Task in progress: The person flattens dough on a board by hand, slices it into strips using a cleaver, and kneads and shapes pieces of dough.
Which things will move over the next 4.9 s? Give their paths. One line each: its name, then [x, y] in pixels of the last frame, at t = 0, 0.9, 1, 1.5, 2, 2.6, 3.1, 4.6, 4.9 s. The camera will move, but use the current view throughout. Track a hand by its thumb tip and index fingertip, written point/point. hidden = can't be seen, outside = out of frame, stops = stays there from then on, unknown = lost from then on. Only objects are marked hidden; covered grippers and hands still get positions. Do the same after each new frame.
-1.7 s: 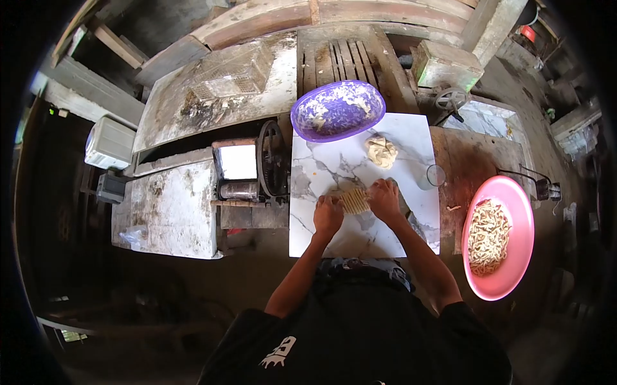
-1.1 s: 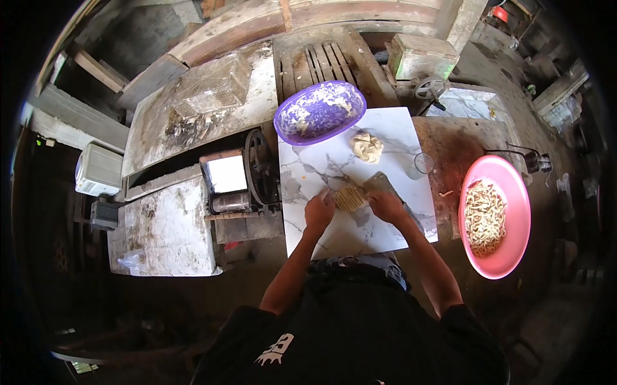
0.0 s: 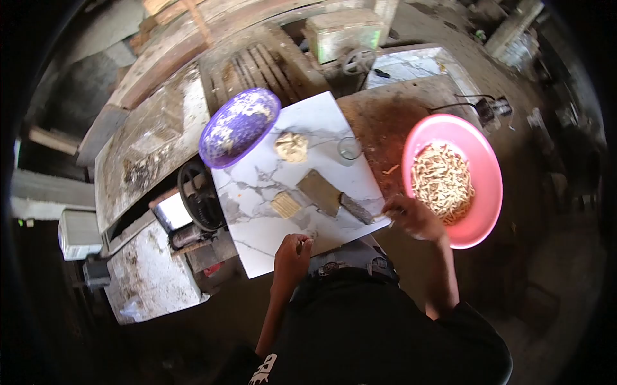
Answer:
small bunch of dough strips: [300, 246] [411, 220] [416, 218] [434, 217] [417, 212] [447, 181] hidden hidden hidden
left hand: [309, 241]/[304, 239] [418, 219]/[414, 217] [425, 217]/[421, 214] [431, 210]/[428, 206] [413, 208]/[406, 196] [389, 204]/[387, 191] [277, 212]/[272, 206] [273, 205]/[271, 201] [272, 205]/[270, 205]
right hand: [388, 215]/[386, 212] [462, 169]/[462, 165] [466, 173]/[467, 168] [433, 225]/[425, 217] [460, 180]/[459, 165] [446, 187]/[444, 177] [437, 173]/[433, 165] [294, 204]/[293, 196] [294, 203]/[293, 198]

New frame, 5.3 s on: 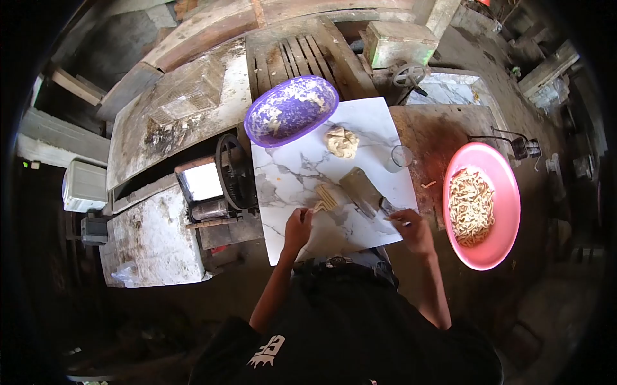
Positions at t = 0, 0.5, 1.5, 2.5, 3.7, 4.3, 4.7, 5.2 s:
few dough strips: hidden hidden hidden hidden [312, 231] [312, 223] [340, 222] [432, 224]
left hand: [311, 209]/[309, 211] [307, 211]/[304, 216] [440, 237]/[435, 224] [396, 227]/[389, 216] [318, 229]/[316, 226] [321, 224]/[319, 215] [343, 216]/[344, 224] [435, 218]/[432, 221]
right hand: [395, 222]/[392, 216] [480, 220]/[482, 211] [471, 227]/[473, 214] [496, 231]/[499, 222] [327, 192]/[326, 187] [393, 221]/[390, 214] [490, 226]/[491, 221] [493, 223]/[493, 214]

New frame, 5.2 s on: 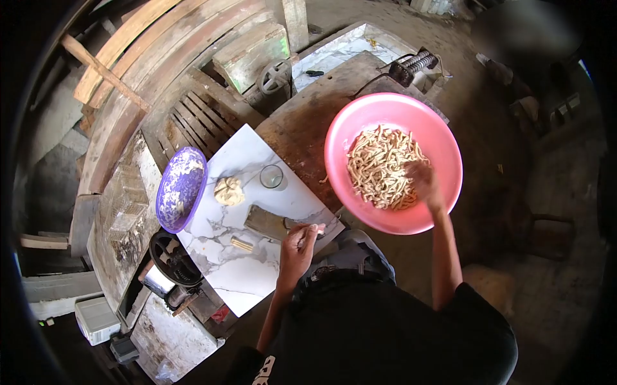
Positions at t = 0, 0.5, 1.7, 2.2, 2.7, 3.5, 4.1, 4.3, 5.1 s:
row of cut dough strips: [242, 244] [242, 244] [241, 245] [231, 245] [239, 243] [397, 182] hidden hidden hidden
few dough strips: [316, 231] [393, 189] hidden hidden hidden hidden hidden hidden hidden
few dough strips: hidden hidden hidden hidden [227, 247] [234, 253] [329, 239] [348, 225] [381, 194]
left hand: [313, 226]/[318, 226] [377, 209]/[372, 196] [231, 245]/[231, 244] [230, 247]/[227, 248] [231, 248]/[225, 239] [237, 250]/[237, 250] [328, 236]/[325, 232] [348, 222]/[342, 213] [382, 197]/[379, 183]
right hand: [413, 175]/[407, 165] [401, 195]/[394, 189] [248, 240]/[242, 237] [234, 242]/[233, 237] [241, 245]/[242, 240] [395, 183]/[389, 180] [344, 235]/[328, 218] [359, 227]/[348, 217] [390, 205]/[377, 190]

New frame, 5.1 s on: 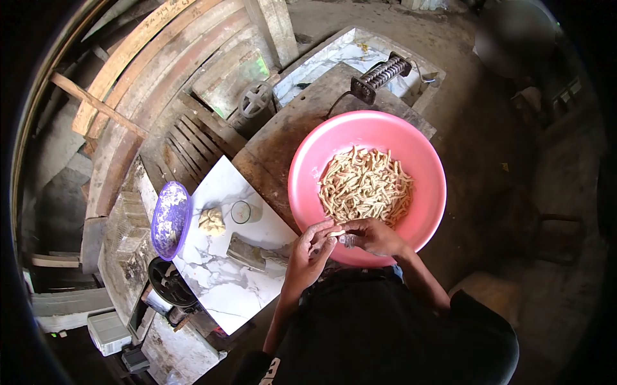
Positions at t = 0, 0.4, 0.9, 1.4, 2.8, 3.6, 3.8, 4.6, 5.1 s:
lump of pale dough: [212, 221] [212, 221] [211, 223] [211, 215] [222, 294] [202, 292] [209, 288] [185, 298] [152, 318]
left hand: [333, 239]/[332, 223] [281, 247]/[278, 236] [224, 227]/[198, 236] [218, 213]/[203, 217] [212, 300]/[204, 289] [185, 289]/[188, 281] [203, 280]/[205, 278] [167, 284]/[183, 290] [130, 314]/[150, 319]
right hand: [348, 243]/[334, 227] [406, 185]/[408, 171] [305, 232]/[302, 223] [277, 293]/[277, 284] [217, 289]/[220, 292] [206, 281]/[198, 262] [211, 265]/[210, 258] [175, 289]/[177, 285] [140, 290]/[154, 298]

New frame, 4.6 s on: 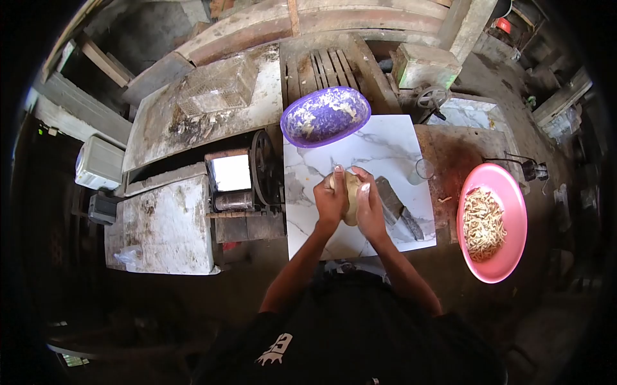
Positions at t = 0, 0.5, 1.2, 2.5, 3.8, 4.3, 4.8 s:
lump of pale dough: [349, 196] [373, 191] [351, 208] [349, 212] [342, 208] stops
metal cleaver: [395, 204] [395, 204] [395, 204] [385, 204] [372, 211] [358, 198] [359, 194]
left hand: [337, 167]/[344, 186] [326, 157]/[335, 187] [318, 193]/[320, 185] [353, 231]/[339, 204] [359, 206]/[354, 197] stops
right hand: [368, 181]/[354, 177] [417, 152]/[403, 172] [381, 196]/[368, 189] [395, 226]/[404, 216] [374, 235]/[382, 230] [364, 220]/[371, 217] [365, 214]/[374, 210]

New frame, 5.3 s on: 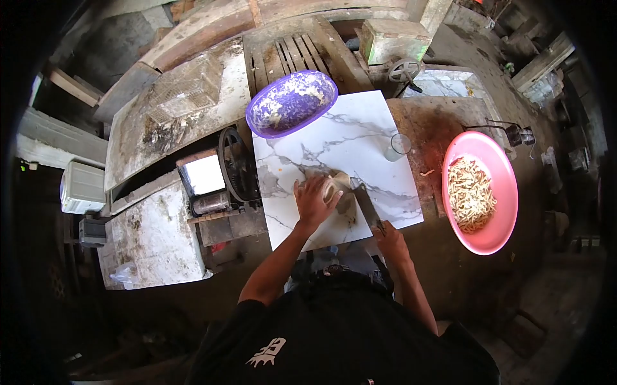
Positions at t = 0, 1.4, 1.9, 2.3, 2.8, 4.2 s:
metal cleaver: [367, 207] [385, 183] stops
small piece of dough: [341, 180] [341, 179] [355, 180] [356, 172] [362, 174] hidden
left hand: [337, 191]/[330, 177] [328, 160]/[338, 178] [346, 166]/[356, 171] [345, 163]/[348, 165] [363, 176]/[360, 160] [376, 184]/[370, 164]
right hand: [372, 226]/[379, 225] [397, 201]/[403, 197] [399, 202]/[406, 192] stops

